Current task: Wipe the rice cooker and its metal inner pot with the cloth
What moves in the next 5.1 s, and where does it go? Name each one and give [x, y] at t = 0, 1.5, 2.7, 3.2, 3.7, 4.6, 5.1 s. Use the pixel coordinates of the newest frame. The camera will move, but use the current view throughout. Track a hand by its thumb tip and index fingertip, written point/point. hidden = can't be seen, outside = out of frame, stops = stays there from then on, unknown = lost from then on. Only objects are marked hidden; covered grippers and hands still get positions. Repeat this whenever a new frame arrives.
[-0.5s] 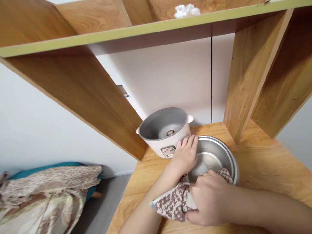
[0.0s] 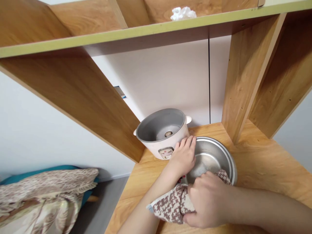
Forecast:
brown and white patterned cloth: [176, 203] [176, 204] [182, 208] [181, 200] [181, 201] [180, 204] [179, 204]
left hand: [192, 154]/[196, 138] [192, 154]/[195, 138] [186, 150]/[189, 152] unknown
right hand: [184, 219]/[196, 202] [183, 221]/[194, 203] [192, 215]/[196, 211] [185, 222]/[196, 207] unknown

